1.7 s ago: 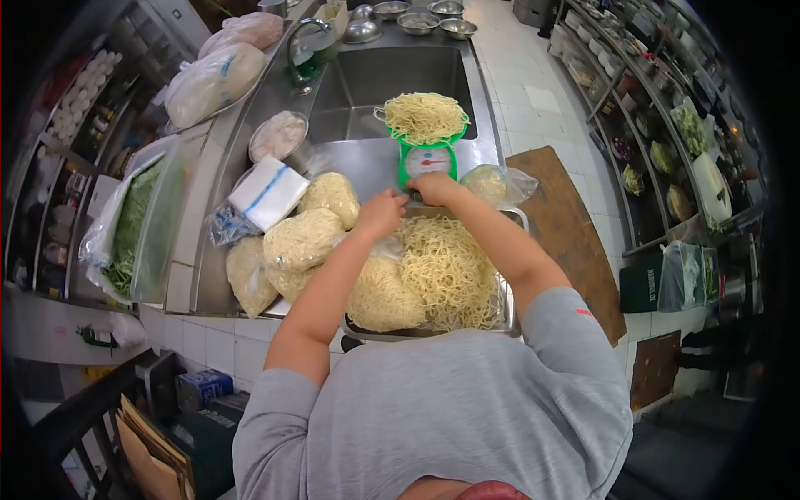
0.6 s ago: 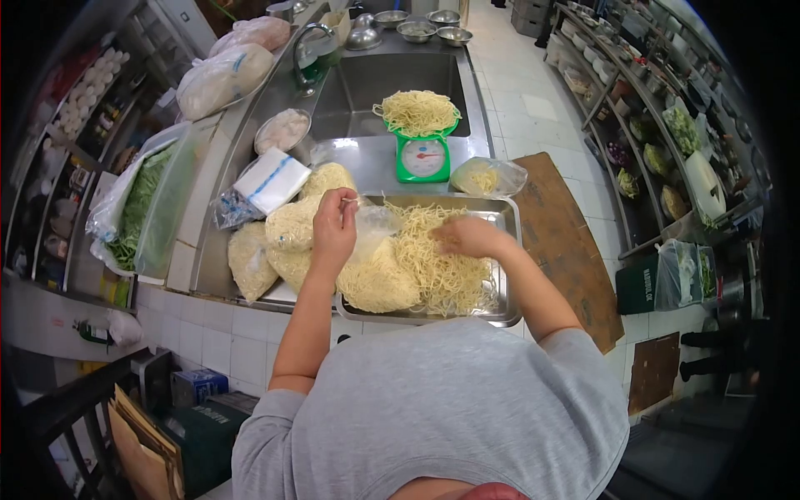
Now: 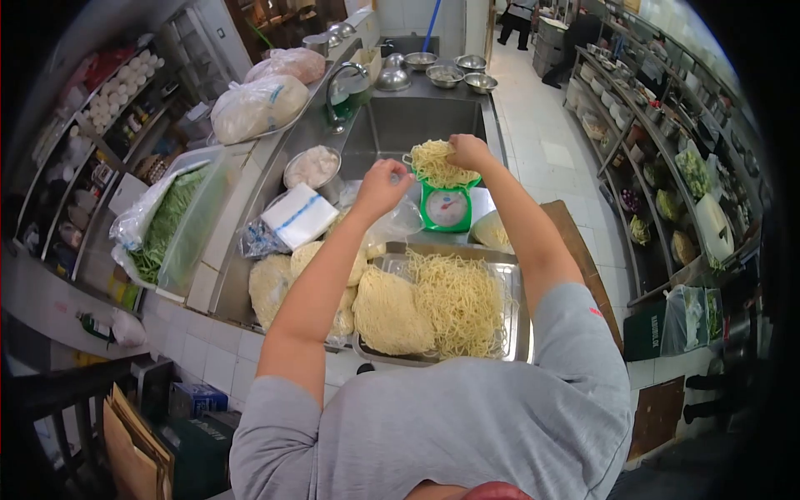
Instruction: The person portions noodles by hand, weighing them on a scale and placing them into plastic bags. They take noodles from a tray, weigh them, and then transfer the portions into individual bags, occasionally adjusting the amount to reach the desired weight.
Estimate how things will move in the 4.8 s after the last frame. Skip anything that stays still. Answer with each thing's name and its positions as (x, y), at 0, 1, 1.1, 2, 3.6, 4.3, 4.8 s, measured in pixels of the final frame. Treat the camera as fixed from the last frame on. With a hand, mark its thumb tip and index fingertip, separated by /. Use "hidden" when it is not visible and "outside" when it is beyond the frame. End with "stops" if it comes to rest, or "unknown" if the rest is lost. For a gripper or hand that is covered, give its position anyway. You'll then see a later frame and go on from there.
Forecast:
clear plastic bag: (395, 219) (429, 185) (430, 185) (434, 168) hidden hidden (415, 169)
portion of yellow noodles: (441, 162) (458, 158) (458, 157) (458, 152) hidden hidden (445, 175)
small bunch of yellow noodles: hidden (451, 131) (451, 130) (445, 106) hidden hidden (468, 279)
left hand: (409, 178)/(401, 174) (449, 149)/(442, 137) (449, 146)/(442, 136) (447, 124)/(444, 121) unknown
right hand: (451, 161)/(451, 146) (458, 139)/(456, 131) (458, 136)/(459, 128) (450, 106)/(452, 97) unknown

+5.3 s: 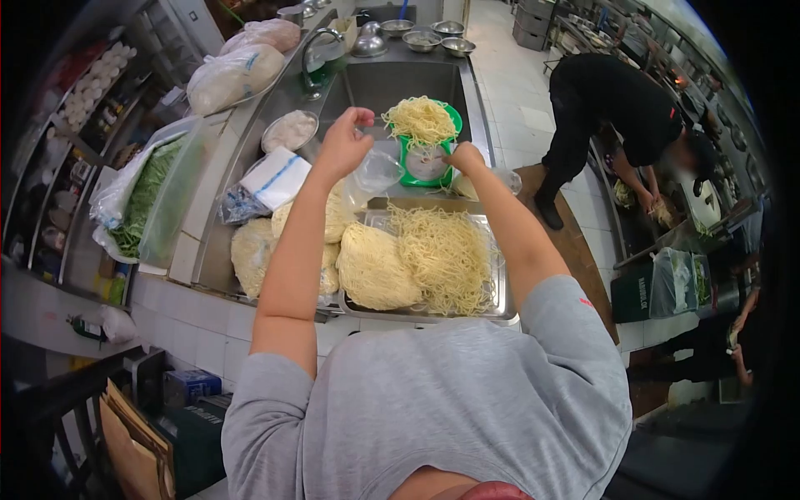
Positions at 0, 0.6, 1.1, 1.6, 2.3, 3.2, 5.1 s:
clear plastic bag: (374, 171) (369, 180) hidden hidden (380, 195) (420, 272) hidden
long noodle strand: (446, 159) (458, 61) hidden hidden hidden hidden hidden
right hand: (446, 158)/(459, 161) (473, 1)/(471, 10) unknown

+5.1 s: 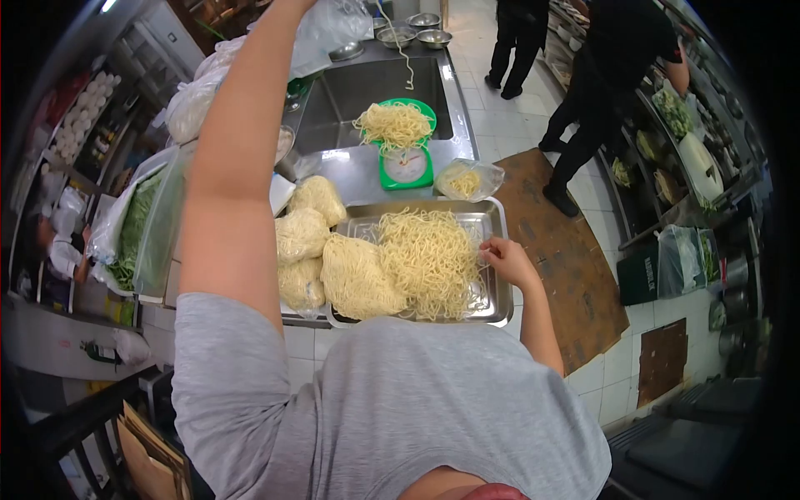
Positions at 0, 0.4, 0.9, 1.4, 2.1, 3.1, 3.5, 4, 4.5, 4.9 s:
clear plastic bag: hidden (343, 80) (353, 115) (359, 127) (335, 101) (357, 77) (350, 75) (352, 100) (347, 103) (343, 106)
portion of yellow noodles: (394, 124) (394, 124) (397, 123) (400, 120) (400, 120) (394, 115) (387, 97) (369, 93) (355, 96) (346, 107)
long noodle strand: hidden (376, 61) (380, 84) hidden hidden hidden hidden hidden hidden hidden

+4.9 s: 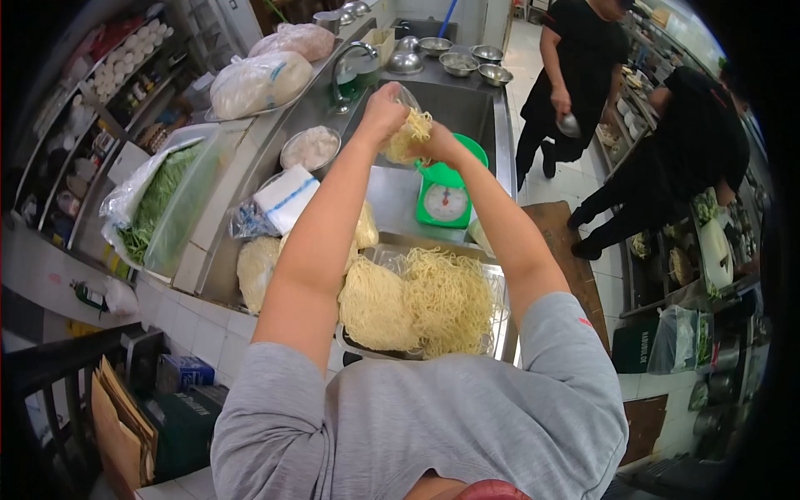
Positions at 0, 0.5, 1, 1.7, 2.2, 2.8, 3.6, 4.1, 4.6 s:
clear plastic bag: (404, 132) (431, 152) (371, 262) (470, 304) (541, 158) (498, 247) stops
portion of yellow noodles: (408, 135) (427, 169) (367, 284) (464, 330) (539, 168) (494, 242) stops
portion of yellow noodles: hidden hidden hidden hidden hidden hidden (447, 300) (447, 299) (475, 281)
left hand: (402, 110)/(397, 85) (420, 120)/(432, 85) (355, 234)/(368, 194) (432, 265)/(427, 255) (515, 125)/(512, 119) (477, 218)/(472, 214) (390, 273)/(387, 264) (410, 285)/(408, 273) (441, 294)/(448, 266)
right hand: (407, 154)/(413, 131) (424, 92)/(422, 85) (361, 277)/(365, 262) (506, 327)/(515, 333) (579, 169)/(581, 170) (534, 244)/(536, 240) (484, 287)/(474, 267) (440, 319)/(440, 289) (486, 295)/(489, 262)

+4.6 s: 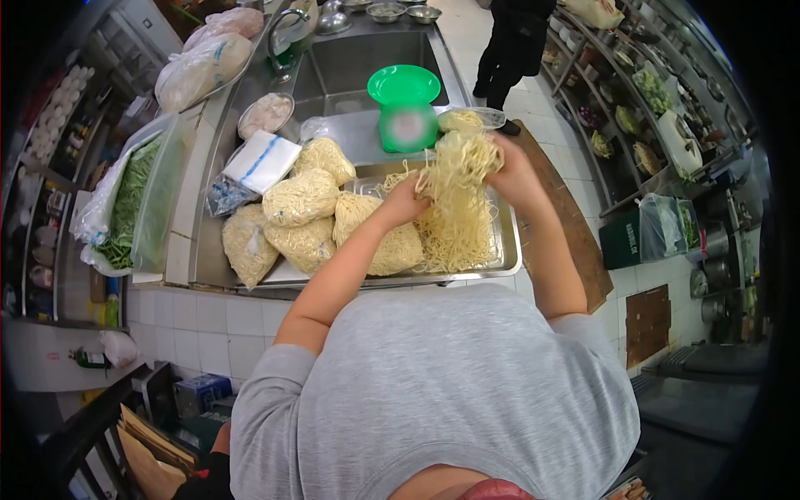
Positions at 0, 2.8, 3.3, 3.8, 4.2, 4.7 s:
portion of yellow noodles: (462, 165) hidden (406, 77) (399, 82) stops

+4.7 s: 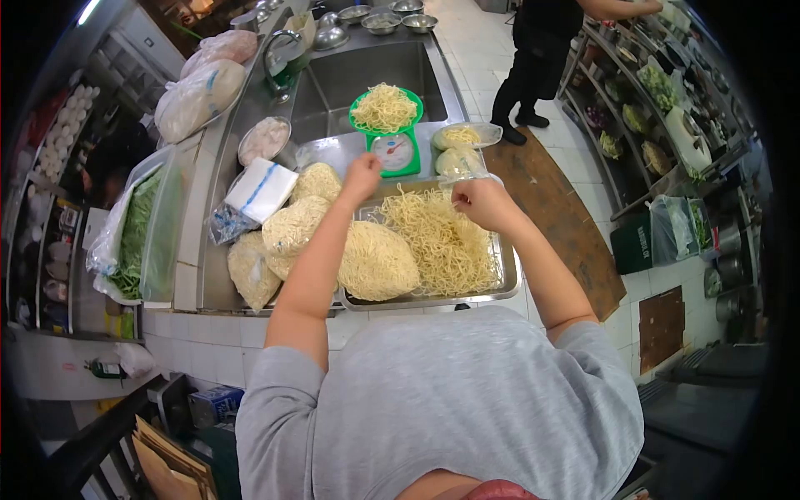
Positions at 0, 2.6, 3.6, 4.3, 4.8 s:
small bunch of yellow noodles: (458, 212) (376, 45) (388, 81) hidden hidden
left hand: (381, 161)/(377, 161) (362, 15)/(365, 12) (380, 66)/(388, 65) (394, 97)/(385, 92) (388, 106)/(369, 84)
right hand: (459, 207)/(458, 200) (373, 6)/(375, 10) (386, 67)/(383, 56) (402, 109)/(398, 108) (434, 213)/(431, 208)

